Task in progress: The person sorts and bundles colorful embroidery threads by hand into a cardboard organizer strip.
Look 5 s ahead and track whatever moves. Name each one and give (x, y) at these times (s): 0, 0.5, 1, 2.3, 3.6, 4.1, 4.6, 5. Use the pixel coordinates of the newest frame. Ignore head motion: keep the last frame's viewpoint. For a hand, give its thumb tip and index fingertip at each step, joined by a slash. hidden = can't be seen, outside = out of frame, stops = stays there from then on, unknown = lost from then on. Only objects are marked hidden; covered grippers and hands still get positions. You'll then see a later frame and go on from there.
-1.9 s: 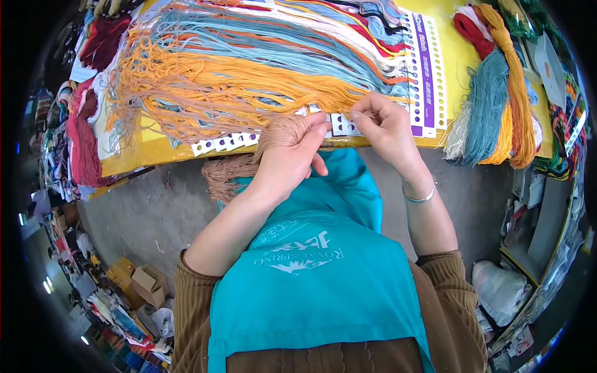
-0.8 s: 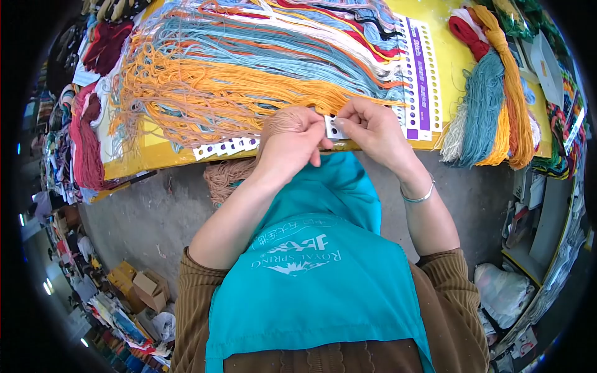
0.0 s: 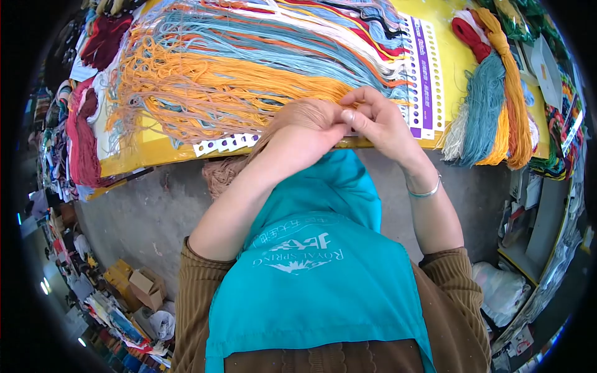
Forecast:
tan embroidery thread bundle: (291, 117) (168, 148) (250, 151) (133, 160) (209, 170) (124, 204) (241, 172) (224, 194)
white and purple organizer card: (351, 131) (338, 128) hidden hidden hidden hidden hidden hidden
thin tan thread strand: hidden hidden hidden hidden (254, 155) (482, 179) (318, 168) (331, 142)
left hand: (348, 118)/(345, 131) (129, 102)/(143, 84) (266, 123)/(306, 107) (88, 126)/(91, 120) (233, 155)/(262, 145) (65, 242)/(62, 235) (306, 177)/(311, 151) (324, 141)/(323, 150)
right hand: (344, 113)/(348, 106) (352, 117)/(351, 105) (287, 150)/(286, 144) (360, 120)/(357, 119) (266, 161)/(267, 161) (542, 193)/(538, 196) (326, 177)/(321, 156) (342, 151)/(343, 149)

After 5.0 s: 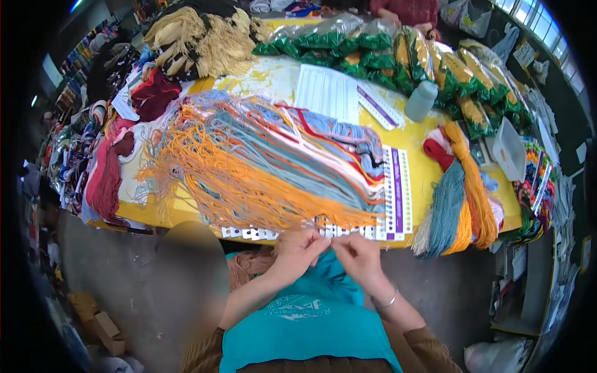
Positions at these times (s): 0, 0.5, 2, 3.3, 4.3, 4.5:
tan embroidery thread bundle: (252, 264) (294, 236) (303, 230) (308, 226) (224, 216) (232, 212)
thin tan thread strand: (330, 240) (345, 226) hidden hidden hidden hidden
left hand: (326, 238)/(324, 245) (334, 228)/(337, 227) (340, 229)/(344, 234) (345, 234)/(340, 240) (244, 217)/(264, 212) (258, 210)/(271, 212)
right hand: (336, 245)/(337, 244) (357, 225)/(354, 225) (350, 229)/(349, 229) (342, 224)/(344, 220) (351, 271)/(354, 272) (350, 268)/(354, 270)

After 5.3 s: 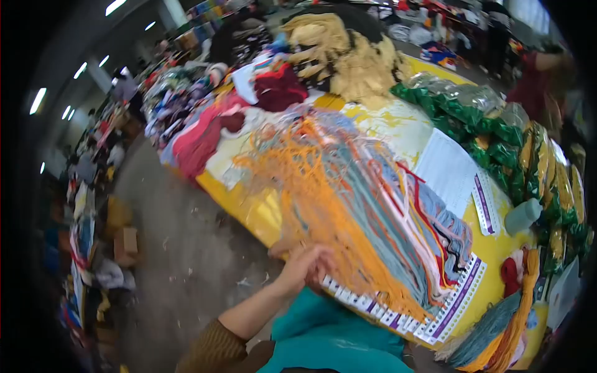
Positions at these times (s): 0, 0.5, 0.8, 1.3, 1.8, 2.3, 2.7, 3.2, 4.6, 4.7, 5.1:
tan embroidery thread bundle: (291, 248) (245, 322) (309, 348) (317, 334) (340, 303) (351, 296) (362, 306) (233, 277) (384, 312) stops
thin tan thread strand: hidden hidden hidden hidden (379, 308) (383, 305) (393, 320) outside (413, 316) (412, 314) (403, 316)
left hand: (317, 248)/(331, 254) (280, 312)/(309, 304) (361, 354)/(382, 348) (366, 340)/(383, 337) (373, 309)/(388, 304) (377, 304)/(388, 293) (374, 313)/(385, 318) (168, 242)/(177, 234) (407, 323)/(407, 323) (401, 323)/(400, 324) (398, 318)/(401, 319)
right hand: (396, 332)/(396, 332) (392, 356)/(389, 352) (363, 361)/(362, 357) (367, 344)/(365, 342) (385, 314)/(381, 315) (389, 309)/(389, 309) (407, 326)/(406, 325) unknown

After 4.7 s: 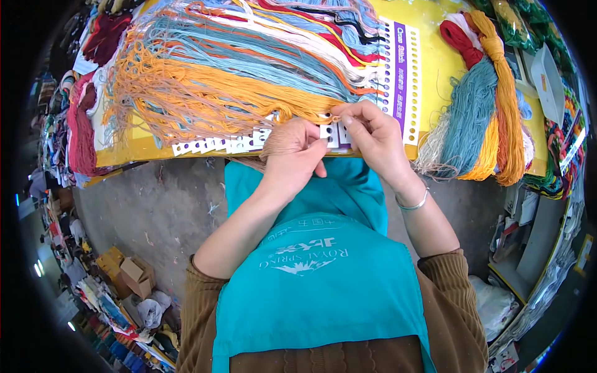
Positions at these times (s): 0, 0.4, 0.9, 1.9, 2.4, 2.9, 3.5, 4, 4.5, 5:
tan embroidery thread bundle: (283, 140) (278, 137) (258, 136) (208, 152) (216, 164) (265, 151) (254, 145) (146, 197) (199, 178) (283, 140)
white and purple organizer card: (334, 135) (324, 139) (322, 140) (325, 141) (321, 143) hidden hidden hidden hidden hidden
thin tan thread strand: (331, 119) (322, 129) (311, 129) (265, 121) hidden hidden hidden hidden hidden hidden
thin tan thread strand: hidden hidden hidden hidden hidden hidden (302, 122) (461, 191) (315, 157) (342, 122)
left hand: (326, 140)/(326, 142) (313, 134)/(321, 134) (295, 129)/(302, 136) (183, 103)/(177, 122) (193, 117)/(231, 95) (264, 117)/(302, 105) (266, 124)/(293, 124) (77, 216)/(82, 226) (289, 156)/(305, 154) (324, 135)/(334, 131)
right hand: (346, 120)/(344, 120) (335, 132)/(338, 131) (327, 136)/(333, 129) (330, 130)/(333, 116) (324, 130)/(325, 119) (295, 131)/(288, 130) (321, 128)/(318, 135) (554, 216)/(552, 214) (335, 168)/(331, 136) (357, 117)/(357, 119)

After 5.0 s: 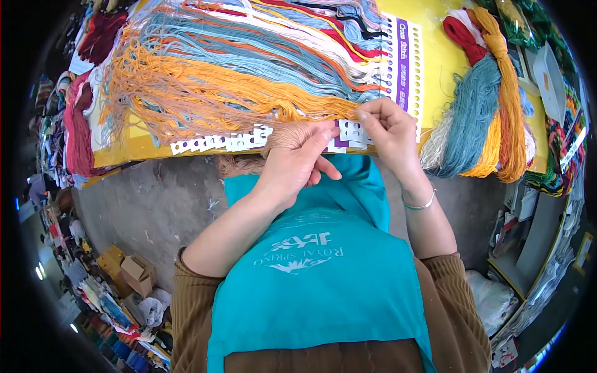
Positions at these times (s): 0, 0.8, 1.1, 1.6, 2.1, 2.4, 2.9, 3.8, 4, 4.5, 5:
tan embroidery thread bundle: (285, 138) (288, 126) (288, 122) (291, 118) (199, 135) (187, 136) (284, 145) (271, 133) (272, 133) (269, 131) (267, 149)
thin tan thread strand: (345, 118) (340, 118) (324, 115) (295, 111) (263, 107) hidden hidden hidden hidden hidden hidden
thin tan thread strand: hidden hidden hidden hidden hidden hidden hidden (316, 134) (316, 134) (316, 135) (329, 139)
left hand: (327, 132)/(337, 128) (334, 125)/(341, 127) (329, 124)/(333, 132) (339, 123)/(340, 145) (150, 82)/(150, 95) (161, 94)/(187, 76) (297, 121)/(334, 109) (308, 135)/(322, 113) (308, 135)/(323, 113) (303, 133)/(317, 119) (286, 163)/(311, 172)
right hand: (361, 114)/(361, 115) (353, 125)/(354, 123) (346, 127)/(350, 121) (343, 114)/(349, 113) (349, 120)/(351, 106) (349, 120)/(350, 109) (309, 147)/(308, 143) (325, 140)/(323, 136) (329, 140)/(328, 137) (322, 144)/(325, 137) (401, 121)/(402, 132)

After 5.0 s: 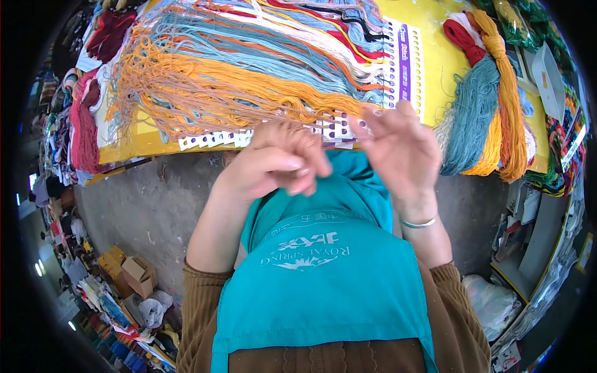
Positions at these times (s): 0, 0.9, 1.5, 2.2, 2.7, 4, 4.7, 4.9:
tan embroidery thread bundle: (278, 137) (220, 176) (297, 135) (308, 124) (302, 117) (221, 133) (294, 145) (292, 143)
thin tan thread strand: (338, 129) (343, 143) (359, 120) (353, 121) (349, 122) (312, 114) hidden hidden
left hand: (297, 151)/(320, 161) (313, 143)/(326, 136) (346, 125)/(353, 124) (359, 122)/(364, 127) (346, 117)/(349, 122) (203, 86)/(233, 72) (300, 118)/(333, 105) (305, 121)/(337, 108)
right hand: (404, 112)/(405, 122) (373, 149)/(372, 122) (376, 121)/(376, 120) (373, 125)/(373, 123) (361, 127)/(368, 121) (370, 120)/(368, 110) (320, 140)/(318, 136) (317, 138)/(314, 136)

